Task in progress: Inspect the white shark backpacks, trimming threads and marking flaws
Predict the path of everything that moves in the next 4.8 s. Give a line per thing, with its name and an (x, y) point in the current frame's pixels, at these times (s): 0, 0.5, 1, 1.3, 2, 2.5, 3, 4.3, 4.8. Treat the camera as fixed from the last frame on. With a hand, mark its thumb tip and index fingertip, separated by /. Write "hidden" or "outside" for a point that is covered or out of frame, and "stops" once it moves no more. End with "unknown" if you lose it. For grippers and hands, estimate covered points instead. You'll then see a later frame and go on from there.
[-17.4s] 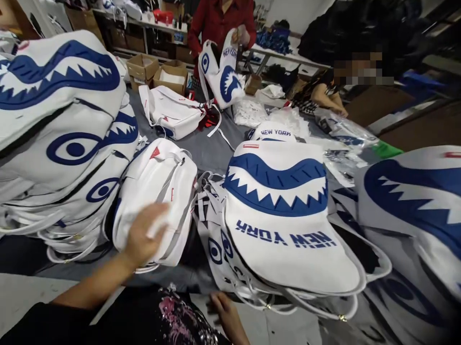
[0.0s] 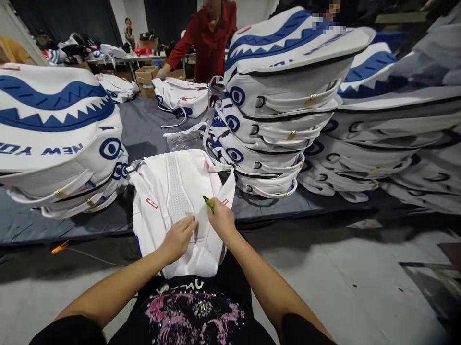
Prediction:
white shark backpack: (180, 211) (188, 209) (191, 199) (191, 193) (189, 195) (189, 194) (191, 194) (186, 213) (181, 242)
green pen-shaped tool: (210, 203) (212, 218) (220, 212) (229, 178) (237, 191) (235, 192) (235, 193) (231, 200) (202, 227)
left hand: (231, 233)/(239, 224) (255, 190)/(245, 187) (240, 174)/(233, 166) (241, 189)/(241, 187) (238, 188)/(239, 194) (238, 190)/(239, 195) (238, 190)/(239, 196) (238, 185)/(236, 178) (220, 205)/(212, 204)
right hand: (246, 209)/(242, 206) (253, 215)/(250, 216) (251, 213)/(254, 207) (257, 174)/(251, 168) (250, 184)/(252, 193) (248, 185)/(251, 194) (248, 184)/(250, 194) (253, 187)/(253, 185) (228, 208)/(221, 198)

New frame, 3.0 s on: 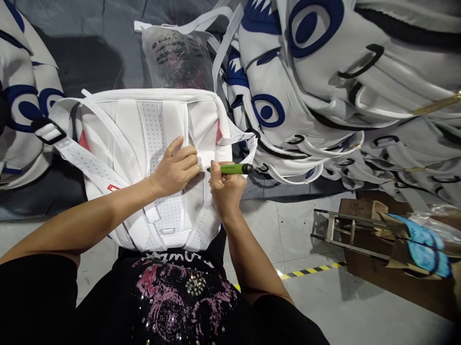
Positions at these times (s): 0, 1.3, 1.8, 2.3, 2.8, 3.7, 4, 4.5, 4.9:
white shark backpack: (153, 171) (151, 198) (140, 277) (153, 237) (164, 221) (172, 206) (168, 205) stops
green pen-shaped tool: (230, 169) (222, 178) (175, 256) (189, 240) (213, 198) (205, 157) (235, 169) (199, 187) (196, 189)
left hand: (235, 164)/(235, 172) (235, 156)/(233, 143) (207, 215)/(193, 208) (212, 173)/(244, 126) (218, 165)/(241, 130) (216, 161)/(234, 129) (227, 161)/(238, 126) (234, 167)/(237, 127) (218, 157)/(233, 126)
right hand: (254, 160)/(253, 171) (261, 166)/(260, 158) (223, 221)/(212, 219) (219, 222)/(216, 208) (244, 186)/(247, 170) (229, 169)/(241, 139) (248, 179)/(273, 142) (231, 185)/(223, 181) (232, 188)/(222, 183)

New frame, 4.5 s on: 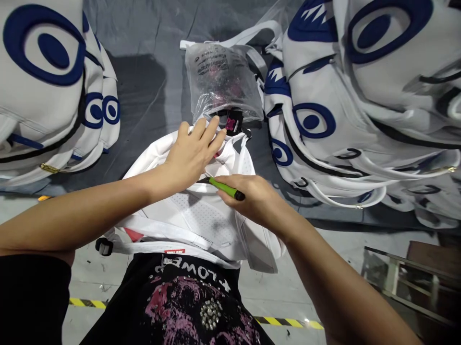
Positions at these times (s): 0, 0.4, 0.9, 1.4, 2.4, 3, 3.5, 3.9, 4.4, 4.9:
white shark backpack: (196, 203) (196, 202) (197, 200) (191, 205) (196, 209) (200, 206) (202, 203) (199, 203) (203, 192) (203, 191)
green pen-shaped tool: (225, 188) (223, 189) (220, 187) (214, 190) (198, 181) (198, 179) (194, 174) (191, 174) (192, 170) (195, 168)
left hand: (263, 172)/(271, 133) (247, 161)/(266, 132) (246, 162)/(266, 130) (232, 174)/(264, 132) (219, 167)/(253, 126) (221, 167)/(254, 123) (217, 157)/(256, 121) (218, 158)/(257, 120) (220, 160)/(254, 123) (215, 155)/(252, 124)
right hand: (257, 190)/(250, 184) (259, 193)/(248, 186) (261, 193)/(250, 187) (258, 194)/(250, 187) (241, 181)/(232, 172) (236, 180)/(230, 169) (233, 178)/(226, 168) (230, 175)/(224, 166) stops

